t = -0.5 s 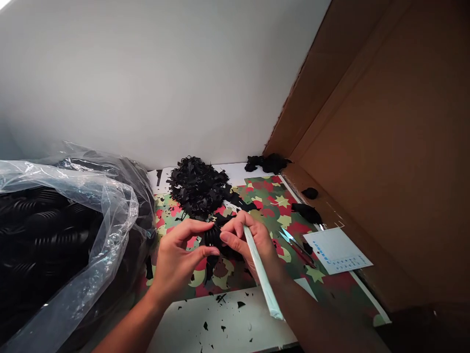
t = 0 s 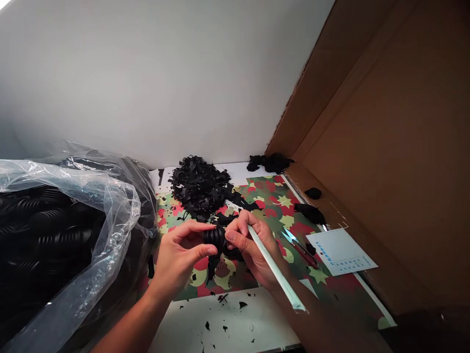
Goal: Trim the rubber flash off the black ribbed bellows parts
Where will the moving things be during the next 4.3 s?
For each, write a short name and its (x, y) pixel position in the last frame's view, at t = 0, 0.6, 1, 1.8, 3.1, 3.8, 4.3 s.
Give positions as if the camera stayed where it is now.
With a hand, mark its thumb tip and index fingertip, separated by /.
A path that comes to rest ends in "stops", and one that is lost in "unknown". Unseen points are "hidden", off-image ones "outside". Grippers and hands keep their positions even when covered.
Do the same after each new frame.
black ribbed rubber bellows: (215, 237) (211, 239) (208, 237) (205, 239) hidden hidden hidden
black ribbed rubber bellows: hidden hidden hidden hidden hidden (215, 232) (211, 242)
long white-handled trimming knife: (274, 266) (270, 267) (287, 263) (271, 276) (262, 251) (286, 232) (247, 266)
left hand: (222, 246)/(214, 230) (217, 239)/(213, 237) (213, 236)/(211, 238) (211, 236)/(213, 239) (203, 252)/(207, 241) (231, 242)/(220, 222) (221, 243)/(219, 235)
right hand: (227, 231)/(246, 237) (226, 232)/(240, 235) (234, 235)/(226, 233) (223, 244)/(224, 254) (242, 234)/(253, 238) (259, 214)/(231, 210) (227, 242)/(211, 226)

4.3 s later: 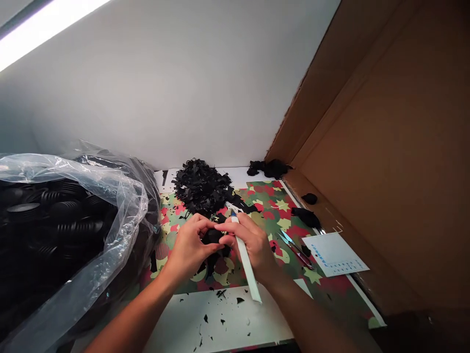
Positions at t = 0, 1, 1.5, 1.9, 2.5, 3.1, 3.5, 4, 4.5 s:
black ribbed rubber bellows: (212, 237) (210, 238) (210, 229) (213, 233) (222, 227) (219, 227) (212, 229) (211, 230) (208, 231)
long white-handled trimming knife: (245, 258) (236, 262) (229, 237) (233, 222) (238, 201) (241, 211) (288, 240) (262, 262) (256, 271)
left hand: (221, 239)/(220, 231) (214, 244)/(216, 207) (221, 234)/(219, 223) (222, 235)/(219, 227) (226, 233)/(218, 222) (222, 230)/(216, 226) (218, 229)/(216, 227) stops
right hand: (228, 235)/(213, 222) (228, 226)/(222, 233) (222, 222)/(214, 222) (225, 223)/(225, 233) (237, 205)/(240, 215) (226, 217)/(227, 231) (247, 222)/(230, 225) (226, 237)/(223, 243) (225, 239)/(220, 245)

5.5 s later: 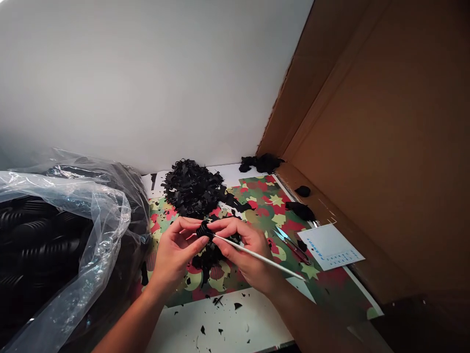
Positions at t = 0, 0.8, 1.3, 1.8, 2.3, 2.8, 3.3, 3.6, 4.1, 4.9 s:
black ribbed rubber bellows: (205, 231) (207, 233) (206, 230) (200, 231) (188, 229) (203, 234) (202, 241) (200, 244) (202, 247) (202, 242)
long white-handled trimming knife: (258, 257) (264, 224) (238, 266) (236, 269) (238, 246) (234, 281) (244, 266) (226, 267) (233, 268) (230, 266)
left hand: (209, 237)/(197, 233) (207, 241)/(197, 233) (205, 235)/(197, 221) (196, 228)/(188, 231) (183, 219)/(184, 216) (215, 246)/(209, 225) (211, 242)/(207, 235) (217, 242)/(214, 242) (221, 246)/(213, 249) (217, 248)/(207, 239)
right hand: (216, 238)/(219, 243) (238, 211)/(243, 221) (211, 235)/(211, 219) (215, 230)/(215, 236) (227, 224)/(233, 231) (204, 241)/(212, 249) (209, 235)/(213, 238) (208, 237)/(209, 244) (212, 234)/(214, 244) (212, 236)/(213, 241)

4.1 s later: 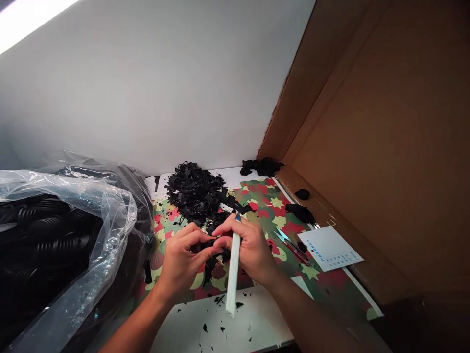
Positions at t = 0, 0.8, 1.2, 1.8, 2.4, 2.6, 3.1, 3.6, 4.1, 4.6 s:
black ribbed rubber bellows: (205, 244) (205, 239) (206, 228) (204, 230) (203, 228) (204, 230) stops
long white-handled trimming knife: (234, 265) (232, 262) (256, 262) (285, 248) (269, 249) (268, 254) (257, 270) (251, 283) (253, 286) (256, 279)
left hand: (223, 244)/(215, 247) (219, 245)/(209, 237) (209, 235)/(204, 222) (198, 225)/(201, 217) (203, 233)/(205, 215) (205, 235)/(206, 215) (205, 238)/(205, 223) (204, 239)/(205, 223) (203, 242)/(206, 225) (201, 239)/(204, 221)
right hand: (214, 232)/(216, 242) (215, 234)/(215, 239) (235, 225)/(218, 222) (238, 216)/(237, 221) (226, 228)/(225, 232) (227, 233)/(226, 235) (216, 247)/(218, 254) (218, 247)/(214, 259) (225, 239)/(220, 251) (218, 249)/(217, 259)

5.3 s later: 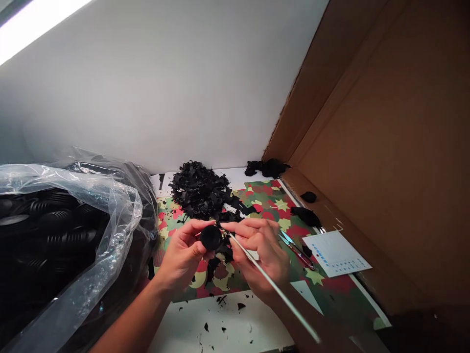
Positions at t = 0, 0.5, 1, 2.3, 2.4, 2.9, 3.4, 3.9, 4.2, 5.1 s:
black ribbed rubber bellows: (211, 237) (210, 235) (210, 234) (212, 236) (210, 235) (209, 229) (207, 228) (208, 227) (202, 229) (205, 240)
long white-handled trimming knife: (270, 282) (271, 284) (260, 290) (256, 292) (276, 281) (271, 270) (264, 273) (257, 281) (300, 259) (322, 278)
red-handled thread snips: (297, 251) (297, 251) (297, 251) (297, 251) (297, 251) (297, 251) (297, 251) (297, 251) (288, 249) (263, 241)
left hand: (206, 243)/(211, 226) (207, 240)/(210, 222) (209, 241)/(211, 222) (207, 240)/(215, 223) (202, 236)/(216, 222) (200, 225)/(210, 215) (208, 234)/(211, 213) (206, 232)/(209, 210) (193, 236)/(205, 212) (204, 251)/(208, 221)
right hand: (235, 239)/(233, 251) (229, 250)/(229, 261) (225, 251)/(219, 261) (233, 241)/(227, 255) (241, 235)/(240, 247) (233, 238)/(234, 246) (225, 246)/(223, 254) (227, 241)/(222, 251) (283, 224)/(273, 213) (267, 234)/(253, 228)

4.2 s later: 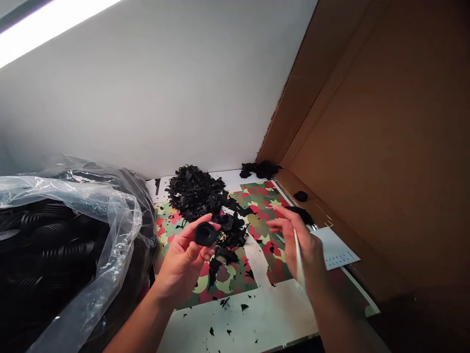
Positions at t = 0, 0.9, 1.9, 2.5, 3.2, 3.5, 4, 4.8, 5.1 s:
black ribbed rubber bellows: (206, 234) (210, 244) (212, 251) (213, 253) (210, 249) (210, 248) (211, 248) (216, 255) (216, 254)
long white-handled trimming knife: (299, 257) (321, 273) (270, 315) (273, 318) (262, 313) (258, 312) (269, 313) (279, 320) (274, 319)
red-handled thread snips: (287, 245) (266, 241) (228, 267) (228, 271) (224, 267) (224, 268) (227, 268) (229, 275) (229, 274)
left hand: (199, 241)/(207, 217) (210, 256)/(211, 226) (217, 264)/(216, 234) (218, 267)/(220, 236) (216, 263)/(215, 232) (217, 261)/(217, 234) (215, 263)/(218, 234) (221, 270)/(225, 240) (219, 268)/(222, 238)
right hand: (281, 224)/(271, 214) (268, 235)/(253, 230) (233, 264)/(215, 251) (237, 268)/(218, 253) (235, 261)/(215, 249) (233, 263)/(215, 249) (240, 264)/(219, 252) (242, 272)/(221, 260) (240, 268)/(220, 260)

